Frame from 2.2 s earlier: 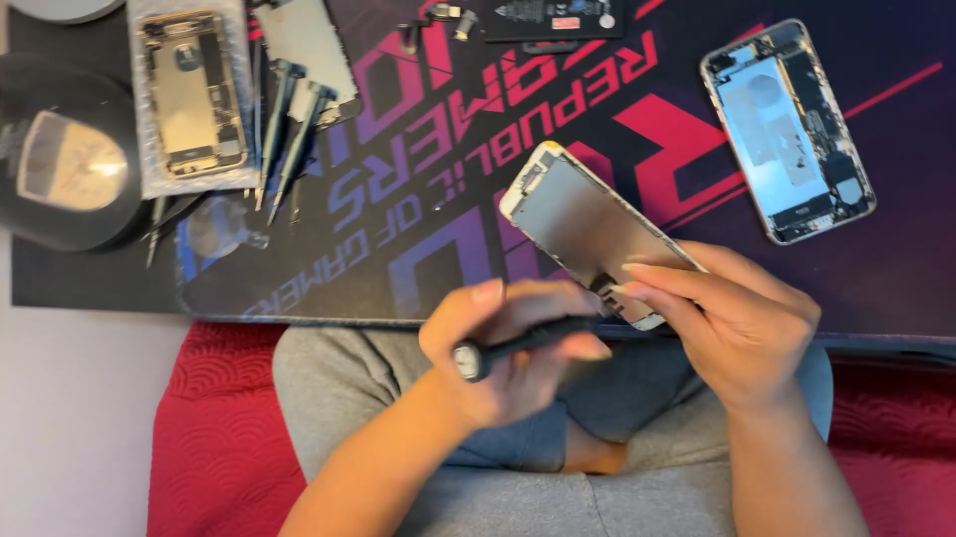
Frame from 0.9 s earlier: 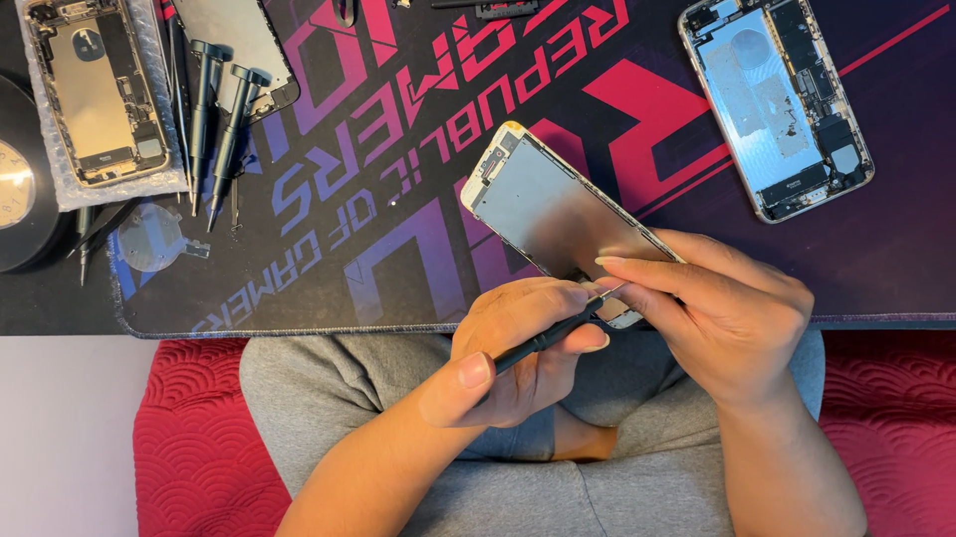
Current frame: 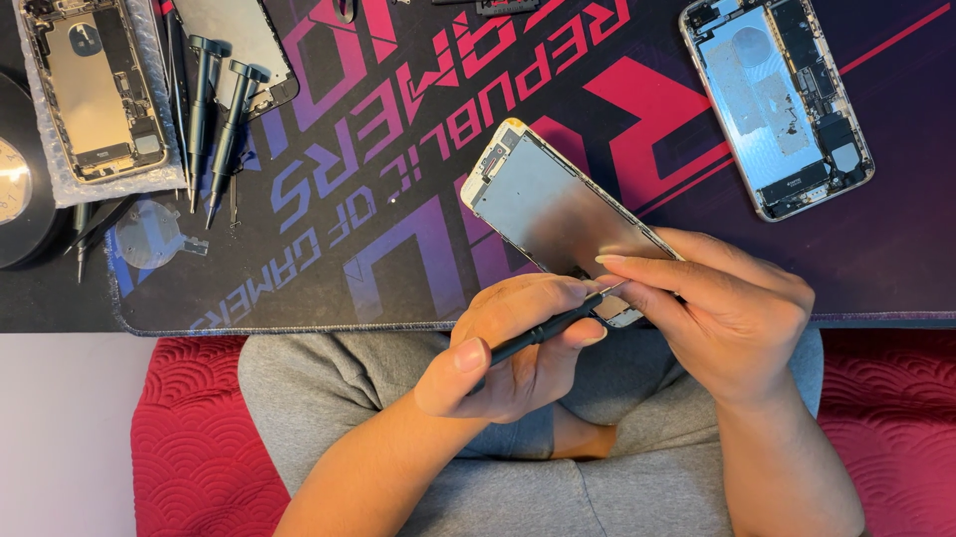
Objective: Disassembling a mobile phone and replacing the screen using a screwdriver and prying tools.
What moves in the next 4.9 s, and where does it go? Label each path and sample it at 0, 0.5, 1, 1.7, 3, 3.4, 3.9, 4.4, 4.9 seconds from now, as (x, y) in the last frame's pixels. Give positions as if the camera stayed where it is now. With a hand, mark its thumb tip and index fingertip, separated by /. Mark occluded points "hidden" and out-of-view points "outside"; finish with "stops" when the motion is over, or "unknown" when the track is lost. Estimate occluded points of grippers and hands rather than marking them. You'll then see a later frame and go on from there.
white-framed phone screen assembly: (565, 221) (566, 220) (565, 220) (564, 219) (564, 219) (576, 273) (527, 314) (516, 316) (513, 315)
dark gray precision screwdriver: (544, 330) (543, 329) (539, 331) (545, 335) (542, 338) (442, 421) (491, 471) (495, 473) (508, 473)
left hand: (584, 331)/(543, 306) (587, 331)/(560, 300) (576, 324)/(477, 352) (583, 333)/(562, 308) (583, 334)/(543, 310) (518, 421)/(388, 393) (583, 497)/(542, 411) (587, 478)/(544, 401) (592, 460)/(549, 404)
right hand: (613, 263)/(616, 253) (614, 265)/(618, 252) (608, 267)/(618, 253) (608, 267)/(614, 255) (601, 270)/(620, 253) (608, 297)/(675, 220) (584, 335)/(578, 318) (586, 349)/(574, 323) (589, 350)/(573, 321)

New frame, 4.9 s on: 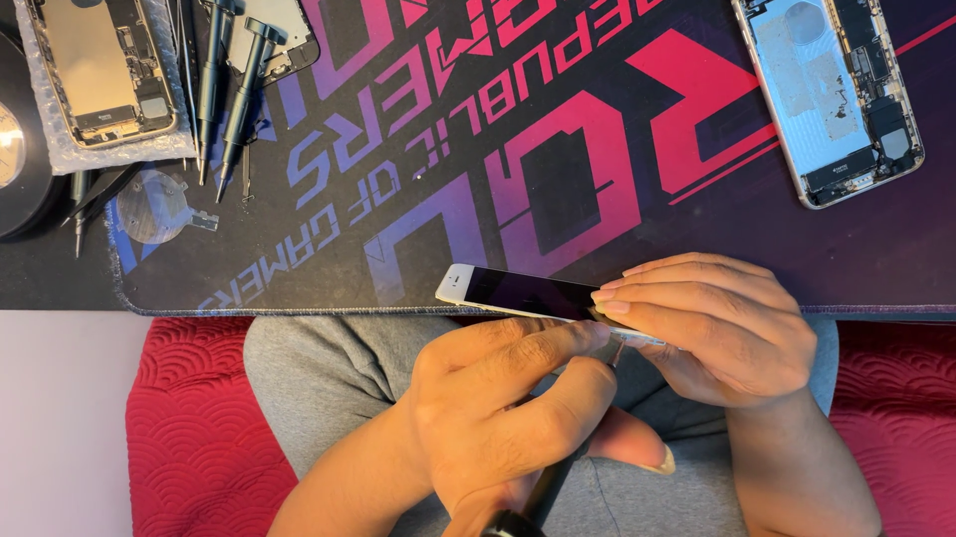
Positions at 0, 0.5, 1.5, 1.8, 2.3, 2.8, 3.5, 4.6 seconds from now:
white-framed phone screen assembly: (548, 300) (546, 304) (563, 306) (561, 306) (562, 308) (559, 307) (560, 309) (630, 232)
dark gray precision screwdriver: (560, 465) (616, 477) (662, 490) (642, 439) (681, 497) (656, 453) (665, 473) (498, 209)
left hand: (657, 453)/(599, 393) (683, 461)/(629, 392) (690, 499)/(714, 458) (681, 514)/(724, 484) outside/(742, 477) outside/(712, 511) outside/(710, 498) (474, 207)/(470, 201)
right hand: (632, 337)/(612, 307) (641, 343)/(612, 307) (659, 366)/(617, 310) (652, 346)/(610, 306) (657, 349)/(614, 309) (646, 344)/(615, 311) (641, 344)/(608, 310) (686, 228)/(690, 251)

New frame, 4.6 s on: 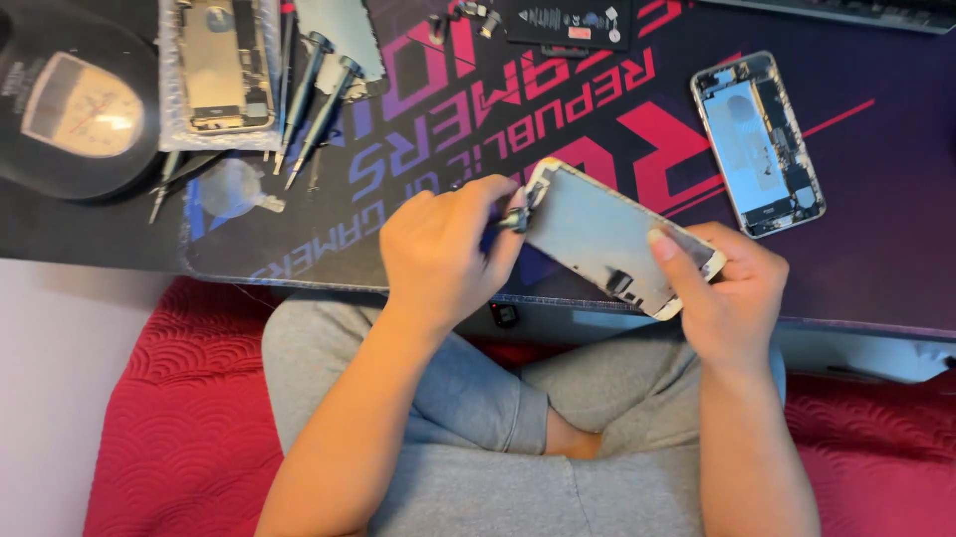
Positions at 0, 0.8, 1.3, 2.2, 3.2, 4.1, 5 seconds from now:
white-framed phone screen assembly: (617, 239) (621, 245) (625, 249) (583, 220) (583, 255) (580, 265) (580, 265)
dark gray precision screwdriver: (511, 219) (380, 191) (302, 174) (329, 170) stops
small black earpiece and flex cable part: (453, 18) (453, 18) (453, 18) hidden (566, 164) (591, 158) (582, 169)
left hand: (510, 194)/(507, 189) (407, 142)/(383, 108) (432, 164)/(420, 141) (429, 25)/(440, 1) (551, 176)/(547, 177) (576, 182)/(579, 169) (571, 183)/(564, 171)
right hand: (660, 236)/(663, 256) (686, 236)/(687, 275) (691, 235)/(692, 278) (551, 256)/(585, 162) (580, 232)/(615, 168) (584, 230)/(607, 179) (576, 237)/(600, 181)

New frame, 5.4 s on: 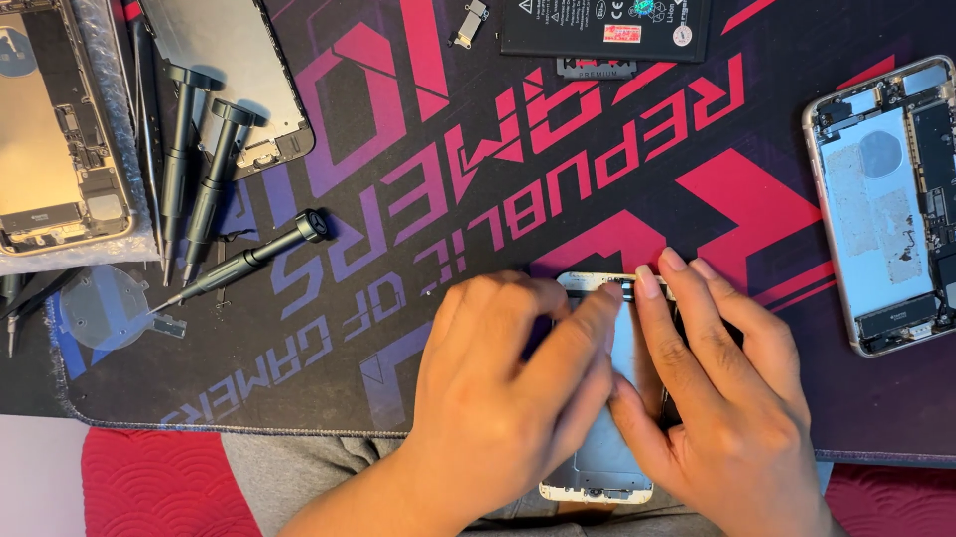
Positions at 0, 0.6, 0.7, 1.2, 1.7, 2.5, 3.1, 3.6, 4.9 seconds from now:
small silver metal bracket: (471, 24) (471, 24) (471, 24) (471, 24) (471, 24) (471, 24) (549, 185) (614, 321) (606, 318)
left hand: (603, 333)/(602, 289) (601, 332)/(608, 294) (602, 334)/(609, 293) (606, 319)/(605, 297) (590, 328)/(610, 289) (584, 335)/(584, 277) (472, 50)/(446, 78) (563, 335)/(589, 316) (557, 352)/(584, 314)
right hand: (617, 364)/(642, 278) (627, 367)/(638, 304) (625, 366)/(638, 303) (622, 361)/(659, 309) (614, 371)/(644, 287) (618, 370)/(638, 300) (602, 376)/(645, 304) (614, 394)/(624, 320) (593, 384)/(650, 323)

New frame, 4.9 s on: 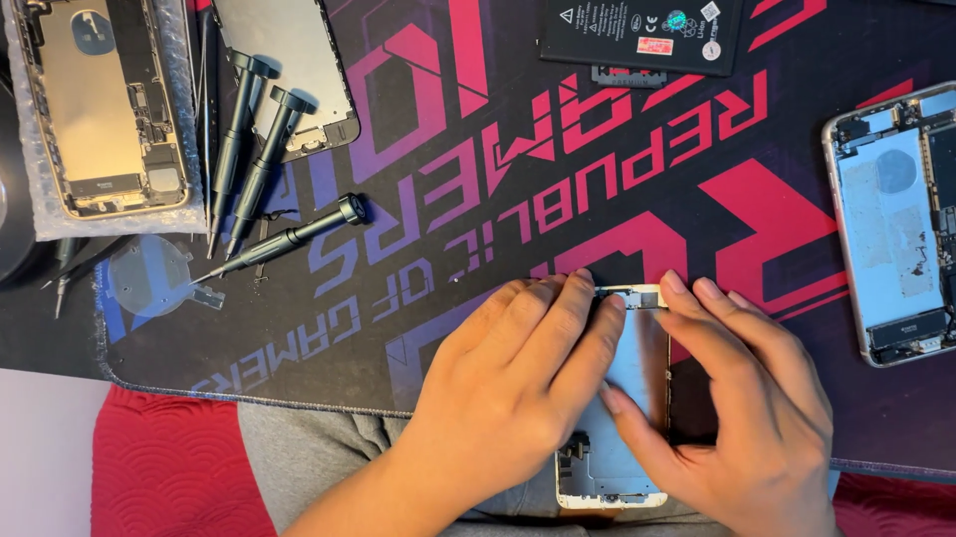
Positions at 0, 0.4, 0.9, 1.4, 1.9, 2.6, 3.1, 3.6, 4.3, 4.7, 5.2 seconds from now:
dark gray precision screwdriver with cross-marked cap: (261, 170) (261, 170) (258, 123) (500, 254) (401, 116) outside outside (484, 238) (594, 491) stops
small silver metal bracket: (635, 300) (602, 302) (604, 299) (608, 307) (616, 307) (623, 305) (622, 303) (624, 303) (616, 298) stops
left hand: (583, 334)/(609, 301) (572, 349)/(600, 298) (322, 182)/(311, 176) (452, 253)/(474, 216) (488, 119)/(466, 107) outside outside (544, 217)/(567, 215) (620, 485)/(630, 477) (612, 479)/(627, 476) (600, 468)/(632, 466)
right hand: (611, 374)/(671, 317) (606, 409)/(635, 300) (608, 390)/(634, 285) (596, 382)/(630, 297) (595, 381)/(632, 295) (604, 399)/(635, 297) (603, 399)/(635, 295) (612, 387)/(636, 295) (631, 354)/(625, 284) (647, 342)/(624, 285) (620, 334)/(624, 284)

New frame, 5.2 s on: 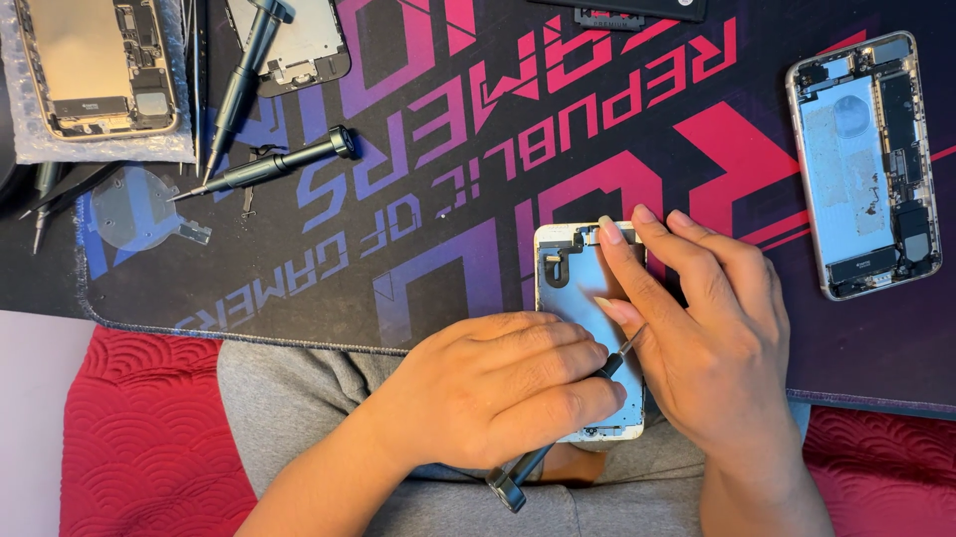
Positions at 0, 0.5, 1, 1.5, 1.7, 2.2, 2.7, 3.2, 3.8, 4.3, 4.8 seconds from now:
dark gray precision screwdriver with cross-marked cap: (571, 412) (568, 411) (546, 295) (548, 294) (562, 298) (591, 299) (591, 306) (592, 301) (587, 306) (579, 274) (530, 210)
small silver metal bracket: (593, 236) (593, 235) (603, 235) (612, 234) (617, 233) (609, 233) stops
left hand: (581, 388)/(611, 390) (575, 393)/(607, 393) (582, 279)/(601, 249) (576, 268)/(592, 238) (592, 282)/(605, 256) (589, 265)/(619, 271) (584, 265)/(620, 268) (591, 258)/(618, 264) (588, 249)/(616, 258) (588, 242)/(614, 243) (585, 213)/(578, 210)
right hand: (601, 279)/(605, 229) (598, 285)/(605, 229) (564, 390)/(615, 239) (556, 386)/(614, 244) (562, 385)/(612, 257) (592, 361)/(607, 260) (596, 365)/(608, 260) (612, 332)/(607, 274) (586, 369)/(610, 264) (571, 375)/(610, 278) (565, 383)/(612, 257)

